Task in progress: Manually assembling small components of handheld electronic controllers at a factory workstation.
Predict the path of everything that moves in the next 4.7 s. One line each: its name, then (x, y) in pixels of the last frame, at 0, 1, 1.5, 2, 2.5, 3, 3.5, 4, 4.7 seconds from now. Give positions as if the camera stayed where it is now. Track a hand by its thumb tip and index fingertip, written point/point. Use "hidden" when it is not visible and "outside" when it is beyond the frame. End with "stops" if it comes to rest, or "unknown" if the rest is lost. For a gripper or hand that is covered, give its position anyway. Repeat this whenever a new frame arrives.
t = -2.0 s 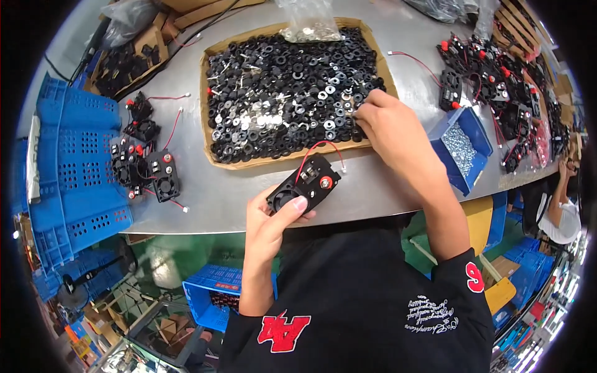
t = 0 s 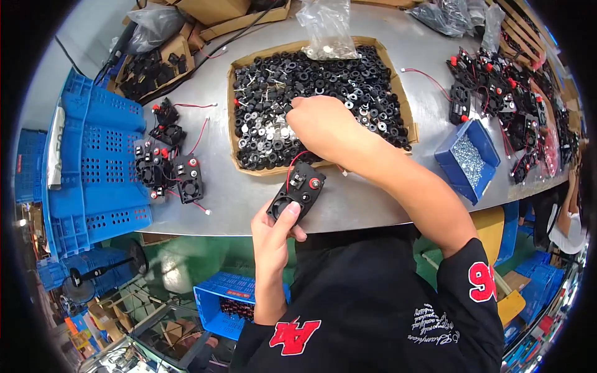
black fan panel with red terminal and wire: (298, 194) (312, 185) (330, 191) (336, 191) (348, 189) (347, 191) (368, 197) (373, 200) (380, 205)
left hand: (297, 204)/(299, 200) (312, 205)/(316, 194) (334, 208)/(333, 198) (336, 206)/(336, 200) (342, 204)/(344, 202) (340, 205)/(340, 202) (368, 213)/(364, 203) (376, 219)/(370, 209) (379, 219)/(374, 198)
right hand: (303, 127)/(307, 127) (347, 189)/(340, 183) (355, 199)/(353, 189) (436, 182)/(440, 170) (466, 158)/(467, 151) (471, 153)/(474, 153) (438, 189)/(436, 174) (399, 215)/(397, 200) (395, 208)/(399, 204)

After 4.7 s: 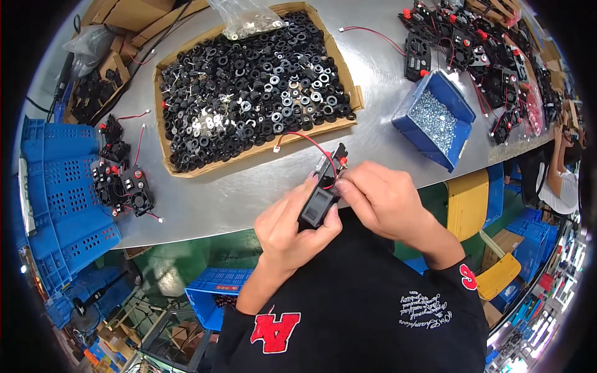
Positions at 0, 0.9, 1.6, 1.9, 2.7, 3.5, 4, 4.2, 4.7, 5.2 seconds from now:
black fan panel with red terminal and wire: (323, 189) (311, 185) (295, 188) (146, 193) (115, 189) stops
black fan panel with red terminal and wire: hidden hidden hidden hidden (470, 58) (321, 120) (238, 196) (248, 205) (237, 235) (262, 225)
left hand: (328, 204)/(317, 182) (320, 198)/(302, 175) (302, 202)/(282, 185) (152, 204)/(159, 202) (227, 186)/(200, 177) (283, 193)/(280, 155) (234, 197)/(235, 182) (249, 207)/(243, 186) (207, 211)/(237, 184) (232, 193)/(246, 177)
right hand: (344, 190)/(349, 185) (351, 193)/(341, 180) (355, 192)/(344, 183) (372, 200)/(365, 191) (446, 53)/(467, 61) (369, 158)/(355, 137) (264, 224)/(259, 182) (271, 211)/(270, 159) (249, 142)/(259, 135) (272, 94)/(273, 85)

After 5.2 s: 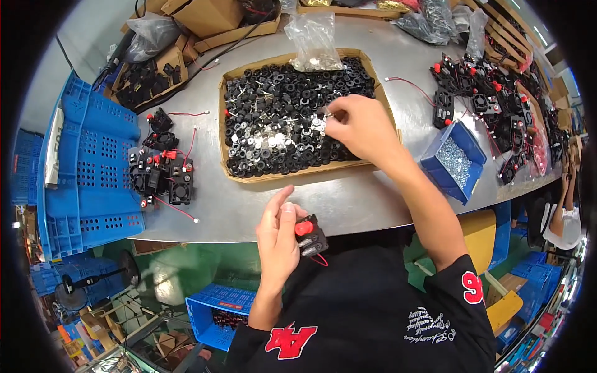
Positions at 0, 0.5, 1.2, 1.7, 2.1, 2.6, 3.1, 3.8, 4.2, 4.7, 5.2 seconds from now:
black fan panel with red terminal and wire: (309, 237) (319, 243) (303, 236) (321, 241) (337, 262) (350, 254) (337, 240) (328, 205) (338, 208) (358, 224) (336, 217)
black terminal post with metal stud: (331, 115) (303, 199) (285, 198) (303, 202) (332, 214) (339, 207) (365, 211) (406, 217) (382, 213) (392, 204) (400, 196)
left hand: (289, 204)/(299, 193) (310, 205)/(313, 191) (288, 203)/(294, 193) (307, 206)/(313, 197) (332, 220)/(336, 212) (339, 215)/(346, 225) (314, 198)/(346, 197) (331, 208)/(331, 192) (342, 220)/(337, 189) (356, 232)/(346, 192) (342, 225)/(345, 202)
right hand: (335, 125)/(334, 117) (316, 195)/(311, 191) (322, 128)/(323, 127) (329, 121)/(332, 121) (341, 196)/(330, 183) (345, 208)/(333, 202) (344, 224)/(334, 207) (411, 218)/(395, 201) (384, 222)/(381, 205) (371, 217)/(362, 204) (399, 203)/(398, 192)

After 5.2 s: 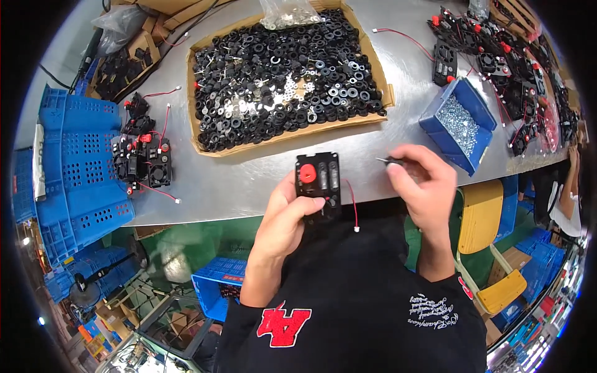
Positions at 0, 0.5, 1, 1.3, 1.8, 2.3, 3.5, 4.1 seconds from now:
black fan panel with red terminal and wire: (318, 187) (346, 186) (323, 181) (327, 188) (323, 177) (308, 170) (313, 168) (331, 165)
black terminal post with metal stud: (394, 162) (350, 184) (341, 186) (336, 187) (329, 176) (315, 169) (319, 166) (338, 159)
left hand: (325, 197)/(329, 169) (341, 214)/(337, 186) (344, 204)/(328, 165) (346, 207)/(334, 177) (337, 194)/(331, 168) (313, 183)/(307, 152) (322, 180)/(305, 151) (339, 173)/(328, 150)
right hand: (392, 171)/(391, 157) (363, 191)/(360, 175) (357, 193)/(353, 172) (355, 184)/(352, 174) (347, 176)/(342, 164) (369, 117)/(370, 106) (425, 139)/(426, 131) (461, 126)/(464, 124)

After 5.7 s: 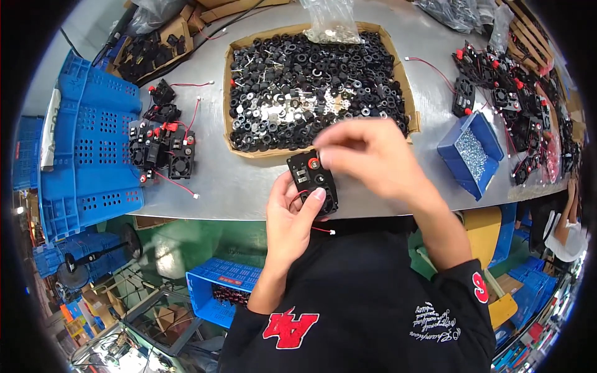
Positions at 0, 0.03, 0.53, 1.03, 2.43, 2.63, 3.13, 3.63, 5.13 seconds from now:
black fan panel with red terminal and wire: (313, 183) (316, 182) (335, 181) (352, 178) (375, 189) (373, 194) (339, 170) (333, 178) (392, 177)
black terminal post with metal stud: (320, 179) (322, 179) (335, 178) (348, 178) (373, 189) (374, 196) (333, 166) (322, 173) hidden
left hand: (323, 190)/(308, 168) (325, 191)/(310, 167) (340, 193)/(323, 165) (349, 190)/(336, 165) (372, 203)/(359, 174) (372, 209)/(355, 176) (338, 180)/(318, 157) (323, 185)/(310, 161) (389, 194)/(370, 159)
right hand: (328, 156)/(323, 147) (332, 163)/(327, 154) (348, 178)/(346, 171) (482, 141)/(482, 133) (396, 201)/(392, 191) (390, 199)/(386, 189) (426, 187)/(426, 180) (478, 165)/(480, 155) (402, 184)/(401, 174)

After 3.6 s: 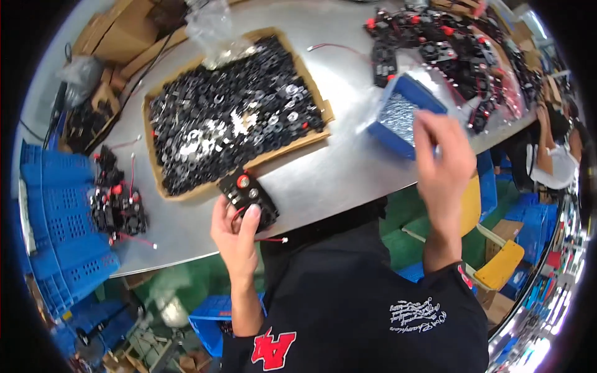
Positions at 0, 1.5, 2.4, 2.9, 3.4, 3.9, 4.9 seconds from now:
black fan panel with red terminal and wire: (248, 200) (296, 184) (306, 188) (302, 186) (308, 188) (305, 189) (99, 203)
left hand: (256, 206)/(240, 186) (322, 196)/(288, 168) (321, 195)/(299, 169) (315, 192)/(288, 170) (319, 193)/(292, 173) (315, 194)/(285, 174) (88, 201)/(76, 202)
right hand: (416, 133)/(415, 122) (330, 183)/(326, 172) (335, 179)/(331, 168) (328, 183)/(324, 170) (331, 182)/(330, 176) (330, 188)/(327, 173) (357, 214)/(360, 206)

